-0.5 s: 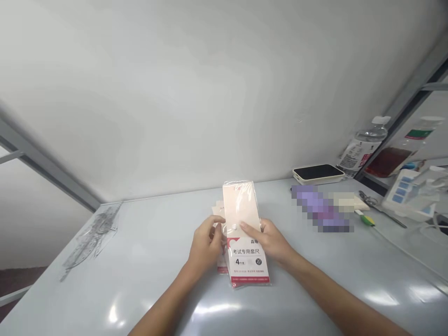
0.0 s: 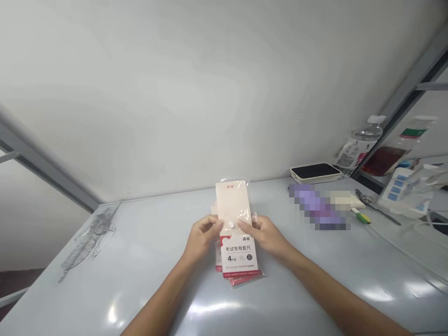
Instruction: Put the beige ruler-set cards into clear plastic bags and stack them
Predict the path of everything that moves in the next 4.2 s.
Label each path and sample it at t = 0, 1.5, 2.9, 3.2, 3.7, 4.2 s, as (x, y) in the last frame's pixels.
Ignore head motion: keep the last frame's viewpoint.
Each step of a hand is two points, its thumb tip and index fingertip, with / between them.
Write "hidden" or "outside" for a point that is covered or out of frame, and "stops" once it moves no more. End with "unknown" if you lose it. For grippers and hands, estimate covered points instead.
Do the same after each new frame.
beige ruler-set card: (236, 229) (199, 229) stops
beige ruler-set card: (218, 245) (228, 241) (243, 247) (243, 249) (242, 254) (244, 250)
clear plastic bag: (237, 230) (273, 221) stops
clear plastic bag: (218, 245) (228, 242) (243, 248) (243, 250) (242, 255) (244, 251)
left hand: (222, 222)/(222, 231) (221, 229)/(216, 233) (227, 241)/(232, 241) (229, 243)/(230, 248) (228, 248)/(227, 257) (229, 247)/(232, 253)
right hand: (241, 221)/(236, 230) (242, 225)/(241, 224) (238, 237)/(230, 237) (239, 241)/(232, 248) (240, 251)/(237, 259) (240, 243)/(238, 254)

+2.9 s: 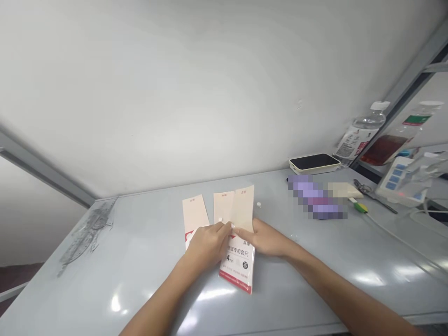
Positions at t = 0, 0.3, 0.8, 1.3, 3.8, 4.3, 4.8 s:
beige ruler-set card: (239, 239) (239, 241) (236, 244) (237, 241) (232, 239) (230, 226) (201, 226)
clear plastic bag: (239, 240) (239, 242) (238, 246) (239, 243) (238, 241) (238, 223) (264, 210)
left hand: (224, 233)/(229, 234) (225, 236)/(227, 240) (225, 240)/(224, 249) (225, 239)/(228, 245) (221, 225)/(223, 220) (219, 214)/(219, 224) (190, 215)/(188, 223)
right hand: (235, 229)/(226, 229) (235, 233)/(229, 240) (237, 243)/(234, 250) (236, 235)/(235, 246) (232, 231)/(227, 237) (237, 221)/(234, 222) (257, 205)/(266, 192)

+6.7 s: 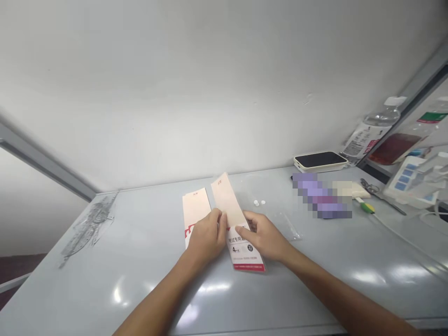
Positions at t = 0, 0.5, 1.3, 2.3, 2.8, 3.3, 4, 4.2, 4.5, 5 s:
beige ruler-set card: (237, 225) (244, 232) (246, 239) (247, 238) (247, 238) (247, 241) (244, 228) (243, 225) (240, 218) (211, 221)
clear plastic bag: (237, 225) (245, 232) (246, 240) (248, 239) (247, 239) (247, 242) (244, 228) (243, 225) (241, 215) (268, 211)
left hand: (224, 218)/(223, 225) (231, 229)/(235, 229) (229, 237)/(230, 245) (230, 234)/(230, 247) (231, 235)/(231, 247) (232, 236)/(233, 246) (222, 217)/(221, 225) (219, 214)/(218, 214) (224, 215)/(225, 223) (202, 211)/(197, 219)
right hand: (236, 229)/(231, 229) (238, 226)/(240, 237) (242, 235)/(258, 243) stops

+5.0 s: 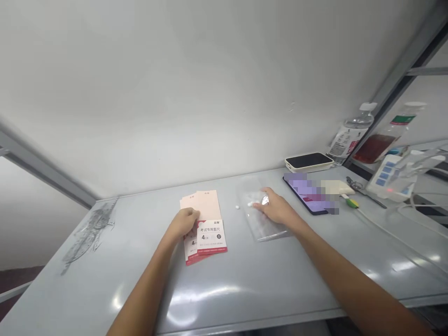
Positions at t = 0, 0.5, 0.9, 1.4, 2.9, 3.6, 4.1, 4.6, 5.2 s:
beige ruler-set card: (209, 222) (205, 220) (207, 219) (204, 220) (248, 229) (222, 212) (228, 216) (208, 203) (192, 195)
clear plastic bag: (262, 211) (265, 209) (265, 210) (266, 209) (237, 201) (248, 208) (255, 222) (244, 218) (237, 218)
left hand: (200, 213)/(195, 221) (191, 207)/(187, 216) (212, 215)/(198, 223) (207, 222)/(192, 226) (237, 234)/(239, 244) (217, 214)/(220, 217) (222, 219)/(221, 229) (206, 207)/(208, 209) (190, 204)/(193, 212)
right hand: (254, 203)/(259, 193) (258, 196)/(265, 185) (254, 203)/(258, 195) (257, 206)/(270, 200) (242, 229)/(248, 227) (240, 216)/(236, 209) (239, 217)/(236, 216) (233, 218)/(231, 222) (230, 221)/(225, 222)

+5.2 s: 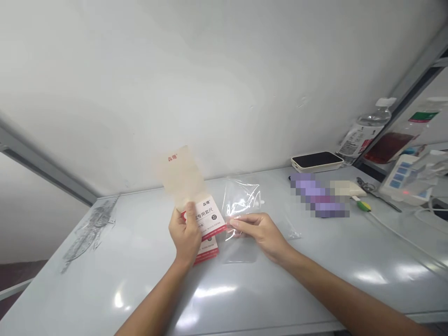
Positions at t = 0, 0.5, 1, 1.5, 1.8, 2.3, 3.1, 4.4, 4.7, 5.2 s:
beige ruler-set card: (194, 194) (219, 208) (223, 214) (227, 222) (223, 241) (222, 250) (245, 250) (240, 224) (239, 227) (234, 224)
clear plastic bag: (242, 219) (251, 217) (250, 212) (255, 222) (248, 234) (248, 245) (251, 248) (241, 223) (240, 225) (235, 223)
left hand: (192, 204)/(195, 212) (216, 211)/(219, 205) (221, 214)/(226, 214) (225, 220)/(229, 223) (217, 212)/(222, 211) (222, 217)/(223, 217) (233, 230)/(232, 241) (231, 221)/(226, 224) (230, 222)/(229, 238) (227, 216)/(223, 231)
right hand: (234, 222)/(228, 223) (241, 210)/(234, 209) (241, 210)/(236, 198) (245, 207)/(237, 202) (234, 222)/(229, 219) (237, 218)/(228, 216) (246, 206)/(238, 208) (241, 216)/(244, 232) (241, 214)/(243, 230) (234, 223)/(235, 228)

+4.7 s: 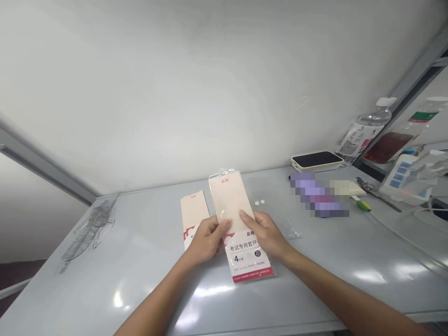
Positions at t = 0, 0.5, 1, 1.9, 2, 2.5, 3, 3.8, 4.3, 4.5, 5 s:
beige ruler-set card: hidden hidden hidden (203, 225) (202, 225) (195, 228) (198, 224) (203, 221) (224, 233) (226, 237) (221, 237)
beige ruler-set card: (239, 227) (234, 223) (237, 226) (230, 226) stops
clear plastic bag: (268, 205) (268, 205) (268, 205) (265, 214) (265, 215) (266, 217) (267, 216) (253, 217) (248, 234) (245, 236) (247, 239)
clear plastic bag: (240, 225) (235, 222) (237, 226) (231, 226) stops
left hand: (230, 222)/(230, 237) (228, 216)/(224, 230) (229, 225)/(227, 215) (205, 222)/(204, 213) (204, 222)/(199, 211) (206, 228)/(187, 224) (204, 216)/(194, 219) (209, 207)/(210, 212) (224, 214)/(226, 213) (229, 219)/(232, 211) (224, 215)/(221, 222)
right hand: (241, 213)/(244, 230) (235, 222)/(236, 227) (237, 221)/(236, 219) (256, 215)/(261, 203) (258, 214)/(265, 204) (259, 220)/(275, 211) (262, 220)/(273, 210) (249, 203)/(250, 209) (238, 214)/(240, 214) (237, 218)/(235, 219) (242, 210)/(235, 214)

